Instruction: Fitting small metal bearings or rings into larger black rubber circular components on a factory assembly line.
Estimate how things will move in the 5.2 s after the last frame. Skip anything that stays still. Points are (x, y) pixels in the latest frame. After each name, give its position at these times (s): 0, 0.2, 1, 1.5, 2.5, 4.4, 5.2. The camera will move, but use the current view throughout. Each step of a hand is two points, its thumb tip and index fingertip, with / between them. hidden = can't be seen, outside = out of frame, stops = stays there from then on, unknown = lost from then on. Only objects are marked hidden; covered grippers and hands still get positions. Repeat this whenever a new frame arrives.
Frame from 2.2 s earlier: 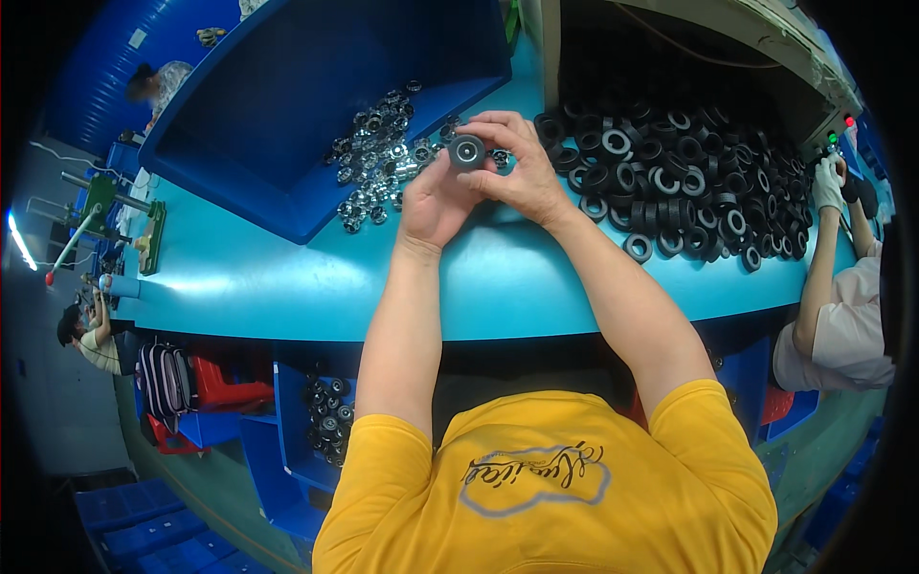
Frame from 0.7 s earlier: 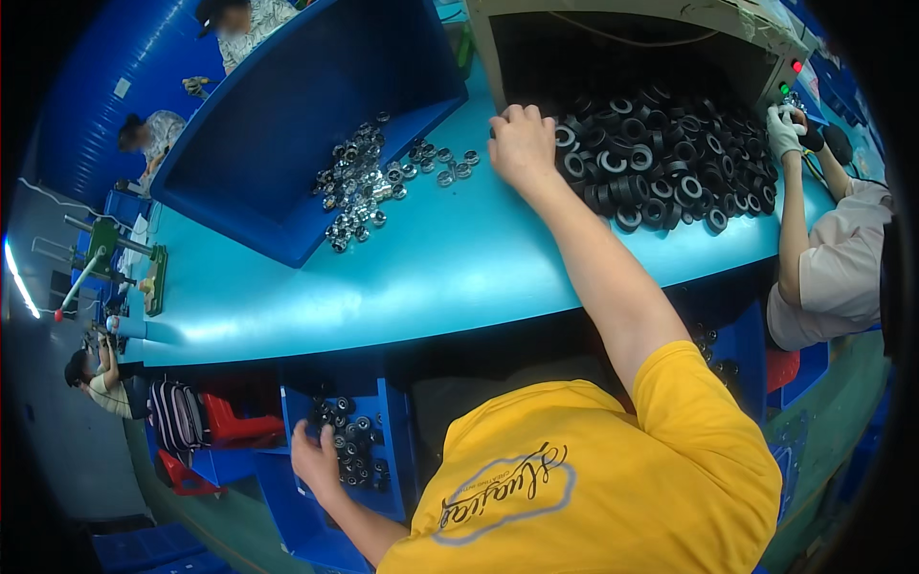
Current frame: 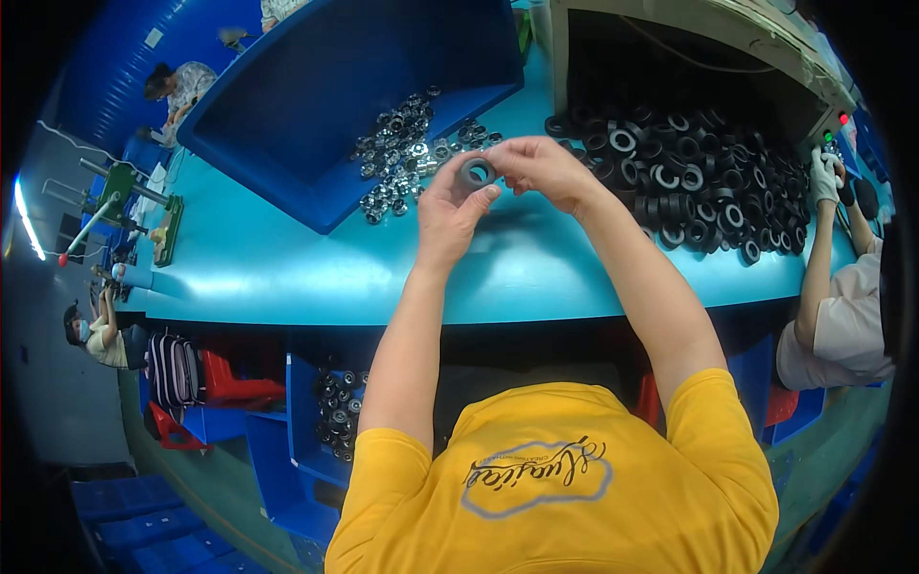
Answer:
black rubber ring: (477, 174) (471, 179) (463, 181) (465, 182) (460, 183) (464, 190) (458, 182)
left hand: (497, 192)/(475, 155) (491, 194)/(473, 162) (483, 190)/(470, 164) (484, 192)/(468, 162) (472, 188)/(453, 155) (449, 175)/(477, 170) (455, 177)/(465, 163)
right hand: (490, 158)/(484, 162) (523, 154)/(511, 137) (505, 146)/(502, 136) (494, 162)/(490, 149) (490, 163)/(489, 148) (472, 199)/(469, 175) (467, 199)/(461, 175)

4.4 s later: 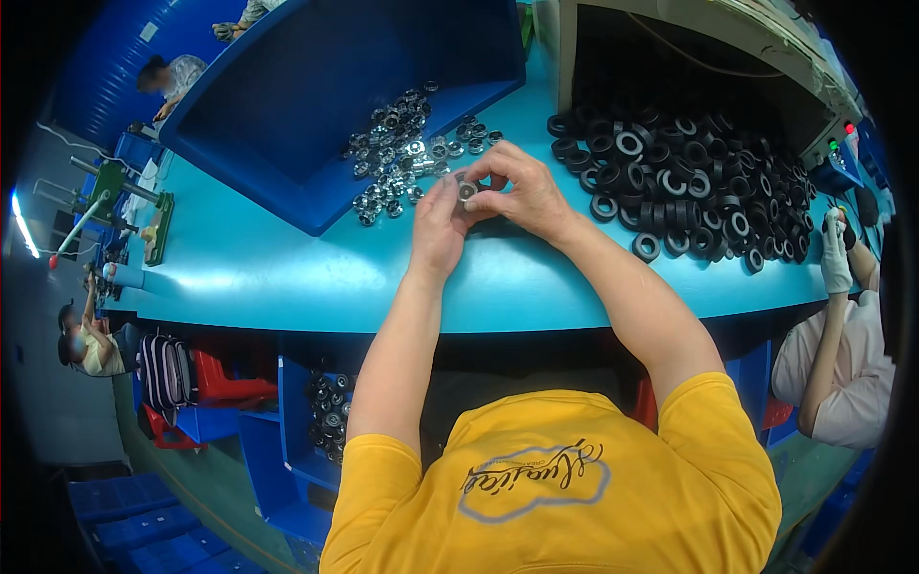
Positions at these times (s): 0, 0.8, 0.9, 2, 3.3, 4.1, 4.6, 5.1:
black rubber ring: (464, 192) (457, 183) (456, 184) (468, 185) (481, 183) (475, 182) stops
left hand: (448, 176)/(477, 171) (454, 179)/(465, 164) (454, 180)/(463, 165) (471, 184)/(475, 165) (486, 197)/(483, 168) (479, 198)/(476, 168) (485, 194)/(472, 162) (488, 196)/(475, 166)
right hand: (472, 202)/(470, 177) (467, 202)/(460, 176) (467, 203)/(459, 177) (468, 192)/(470, 178) (475, 188)/(477, 178) (467, 187)/(473, 178) stops

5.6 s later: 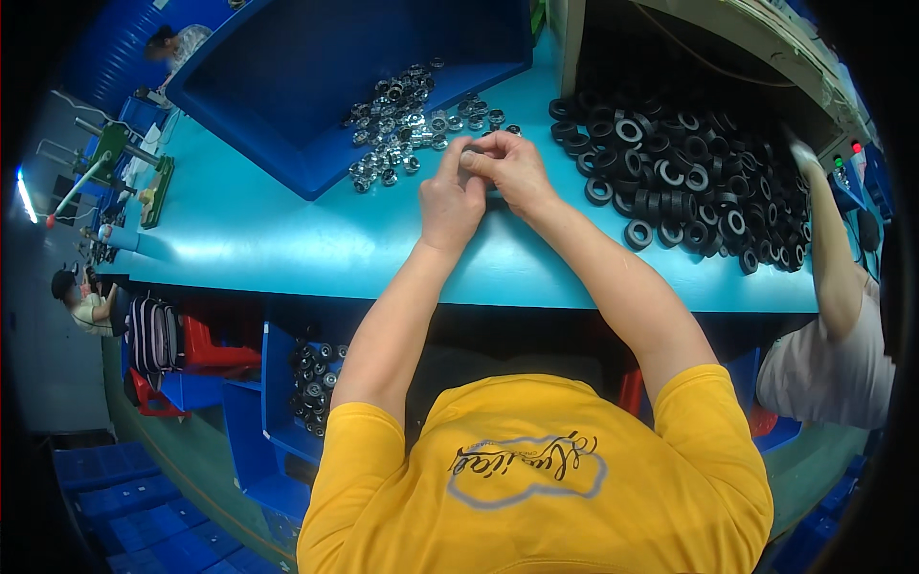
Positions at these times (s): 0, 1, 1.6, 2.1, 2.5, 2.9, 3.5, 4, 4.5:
right hand: (460, 158)/(467, 151) (468, 155)/(466, 149) (477, 156)/(471, 150) (471, 155)/(469, 151) (468, 158)/(472, 153) (469, 160)/(471, 153) (476, 161)/(470, 154) stops

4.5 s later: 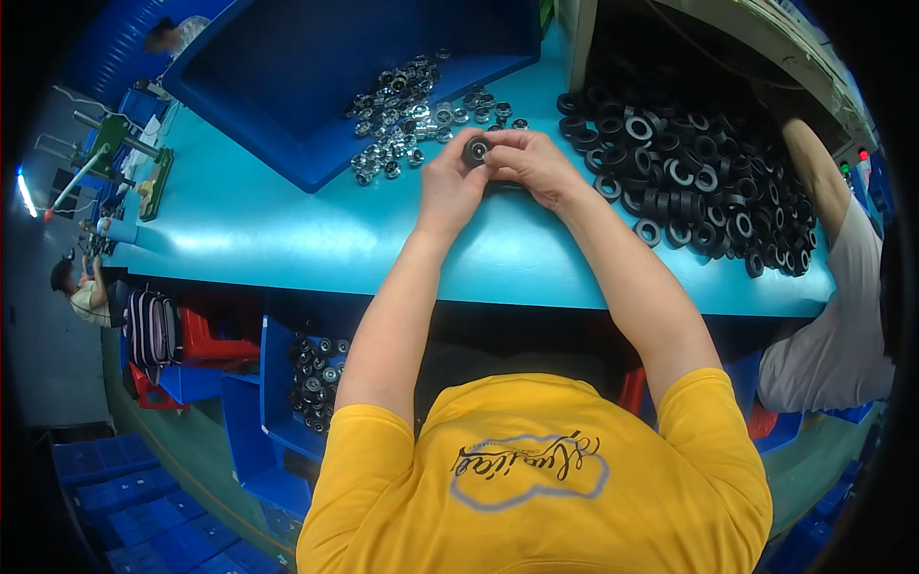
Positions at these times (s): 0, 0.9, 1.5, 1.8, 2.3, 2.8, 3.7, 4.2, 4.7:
left hand: (492, 167)/(486, 134) (498, 170)/(493, 137) (493, 170)/(483, 132) (494, 171)/(488, 131) (486, 160)/(474, 127) (457, 139)/(478, 149) (479, 151)/(476, 129) (487, 161)/(471, 125) (477, 148)/(480, 130)

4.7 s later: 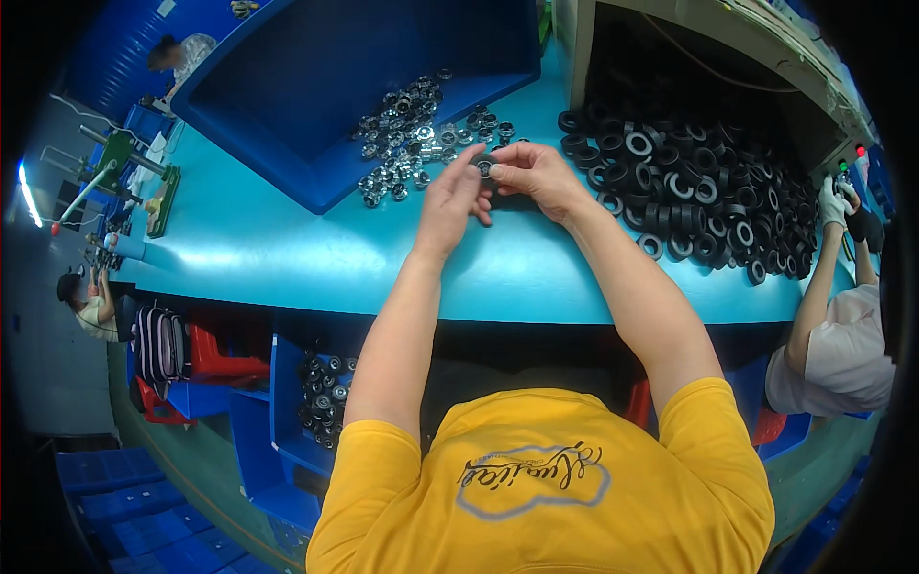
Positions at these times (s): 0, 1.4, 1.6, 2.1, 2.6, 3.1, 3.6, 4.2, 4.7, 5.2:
black rubber ring: hidden hidden hidden hidden hidden (509, 171) (482, 155) (479, 155) (468, 154) (465, 155)
black rubber ring: hidden hidden hidden hidden hidden (534, 173) (559, 170) hidden hidden hidden
left hand: (481, 170)/(484, 151) (516, 230)/(519, 225) (537, 211)/(539, 206) (541, 213)/(543, 208) (539, 204)/(542, 197) (500, 164)/(514, 143) (459, 159)/(475, 126) (457, 158)/(477, 129) (439, 148)/(468, 147) (436, 145)/(468, 152)
right hand: (489, 172)/(489, 163) (606, 62)/(609, 58) (591, 34)/(599, 28) (610, 31)/(624, 20) (658, 89)/(653, 79) (527, 190)/(512, 151) (557, 187)/(548, 152) (520, 164)/(518, 137) (517, 167)/(524, 151) (507, 162)/(511, 144)

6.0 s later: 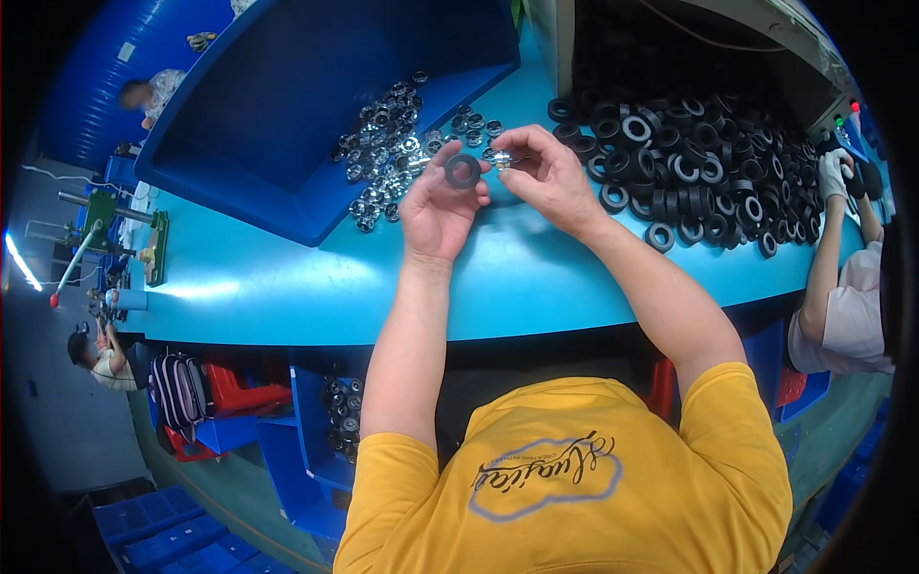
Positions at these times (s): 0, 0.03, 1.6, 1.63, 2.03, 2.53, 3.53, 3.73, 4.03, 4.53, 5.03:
small metal bearing: (501, 159) (501, 159) (494, 162) (494, 162) (497, 156) (487, 167) (479, 170) (476, 171) (474, 174) (477, 166) hidden
left hand: (433, 171)/(455, 145) (433, 171)/(456, 145) (441, 172)/(460, 148) (440, 173)/(460, 149) (435, 167)/(459, 147) (452, 170)/(468, 146) (464, 163)/(477, 146) (478, 166)/(483, 145) (477, 172)/(476, 149) (480, 165)/(477, 142) (477, 170)/(471, 151)
right hand: (506, 174)/(497, 147) (506, 174)/(496, 147) (497, 174)/(496, 153) (496, 174)/(496, 153) (496, 167)/(499, 151) (488, 183)/(491, 159) (487, 189)/(479, 151) (489, 188)/(479, 149) (486, 194)/(479, 164) (489, 180)/(484, 154) (486, 184)/(479, 161)

